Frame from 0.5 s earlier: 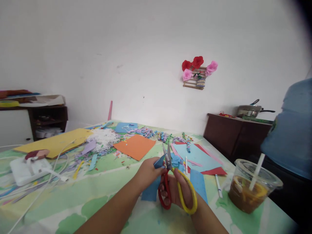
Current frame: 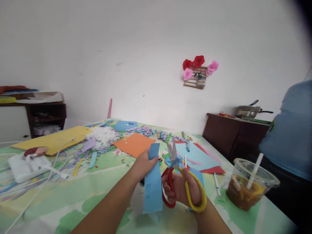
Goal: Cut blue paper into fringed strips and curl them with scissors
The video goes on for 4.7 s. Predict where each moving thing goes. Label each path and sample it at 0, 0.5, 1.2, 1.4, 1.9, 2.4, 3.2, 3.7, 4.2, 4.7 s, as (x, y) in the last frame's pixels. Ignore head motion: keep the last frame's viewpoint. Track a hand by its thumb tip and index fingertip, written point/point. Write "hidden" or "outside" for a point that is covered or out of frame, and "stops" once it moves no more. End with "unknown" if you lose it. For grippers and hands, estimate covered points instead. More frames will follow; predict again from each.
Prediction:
scissors with red and yellow handles: (175, 168) (182, 168) (183, 174) (181, 173) (179, 171) (179, 170) (177, 171) (175, 172) (179, 165) (185, 163)
wide blue paper strip: (153, 179) (138, 192) (150, 201) (150, 201) (150, 201) (150, 201) (150, 201) (150, 201) (150, 201) (156, 201)
thin blue paper sliver: hidden hidden (172, 176) (173, 177) (169, 156) (170, 153) (172, 148) (172, 158) (153, 136) (146, 157)
left hand: (158, 158)/(158, 155) (157, 176)/(158, 163) (173, 171)/(181, 167) (170, 170)/(178, 171) (169, 161)/(171, 164) (168, 169)/(175, 167) (170, 165)/(171, 168) (169, 168)/(168, 173) (146, 145)/(147, 144) (166, 184)/(158, 177)
right hand: (184, 168)/(168, 182) (180, 168)/(172, 169) (179, 186)/(172, 176) (177, 184)/(170, 175) (180, 181)/(169, 186) (180, 176)/(167, 183) (179, 180)/(169, 194) (180, 179)/(162, 182) (183, 171)/(165, 173) (178, 164)/(174, 164)

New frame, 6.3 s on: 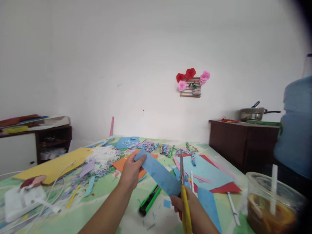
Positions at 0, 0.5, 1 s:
scissors with red and yellow handles: (183, 187) (201, 176) (177, 189)
wide blue paper strip: (157, 172) (163, 171) (132, 163)
left hand: (149, 154)/(146, 154) (165, 176)/(165, 179) (155, 162)/(152, 165)
right hand: (172, 195)/(176, 192) (185, 182)/(191, 188) (166, 197)/(171, 192)

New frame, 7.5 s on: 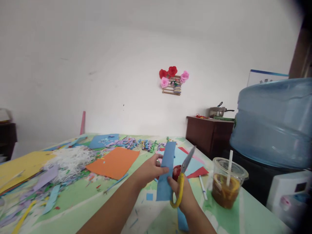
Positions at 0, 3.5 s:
scissors with red and yellow handles: (182, 171) (154, 193)
wide blue paper strip: (166, 171) (157, 143)
left hand: (168, 170)/(167, 161) (151, 149)/(152, 158)
right hand: (168, 174)/(172, 176) (147, 200)/(142, 197)

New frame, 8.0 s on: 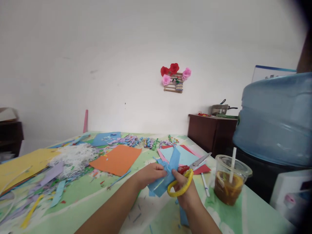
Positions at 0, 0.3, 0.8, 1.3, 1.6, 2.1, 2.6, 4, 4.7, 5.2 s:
scissors with red and yellow handles: (191, 169) (201, 168) (177, 167) (167, 177) (168, 172) (176, 158) (166, 163) (169, 169) (167, 165) (170, 169)
wide blue paper strip: (159, 180) (150, 170) (155, 156) (148, 148) (139, 145) (147, 146) (136, 152) hidden (138, 154) (139, 160)
blue paper strip offcut: (171, 168) (181, 167) (178, 159) (165, 177) (154, 194) stops
left hand: (167, 170)/(167, 174) (162, 159)/(155, 165) (162, 152)/(162, 157) (153, 144)/(157, 145) (145, 139)/(149, 146) (148, 148)/(151, 158) (141, 155)/(143, 169) (143, 161)/(147, 179) (143, 155)/(145, 172) (141, 163)/(143, 177)
right hand: (177, 165)/(177, 167) (180, 165)/(180, 164) (179, 174)/(177, 165) (170, 183)/(166, 172) (170, 189)/(166, 186) (171, 169)/(170, 153) (160, 178)/(159, 157) (164, 182)/(164, 165) (163, 175)/(162, 154) (170, 183)/(166, 154)

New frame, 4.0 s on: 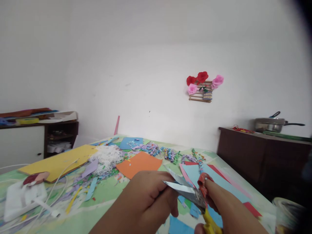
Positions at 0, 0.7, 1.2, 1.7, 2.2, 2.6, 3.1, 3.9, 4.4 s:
scissors with red and yellow handles: (201, 203) (198, 195) (202, 203) (197, 204) (202, 199) (200, 206) (199, 204) (199, 205) (196, 211)
wide blue paper strip: hidden (168, 177) (169, 187) (168, 183) (167, 180) (171, 186) (160, 189) (168, 179) (169, 185)
left hand: (174, 189)/(180, 217) (173, 180)/(176, 204) (172, 191)/(175, 213) (176, 191)/(166, 223) (166, 191)/(170, 212) (161, 203)/(171, 228) (171, 198)/(174, 214) (172, 183)/(165, 209) (172, 190)/(166, 214)
right hand: (195, 220)/(195, 195) (193, 209)/(191, 179) (202, 223)/(196, 180) (197, 222)/(192, 185) (195, 217)/(197, 187) (192, 226)/(190, 183) (197, 221)/(196, 197) (199, 233)/(189, 189) outside/(188, 190)

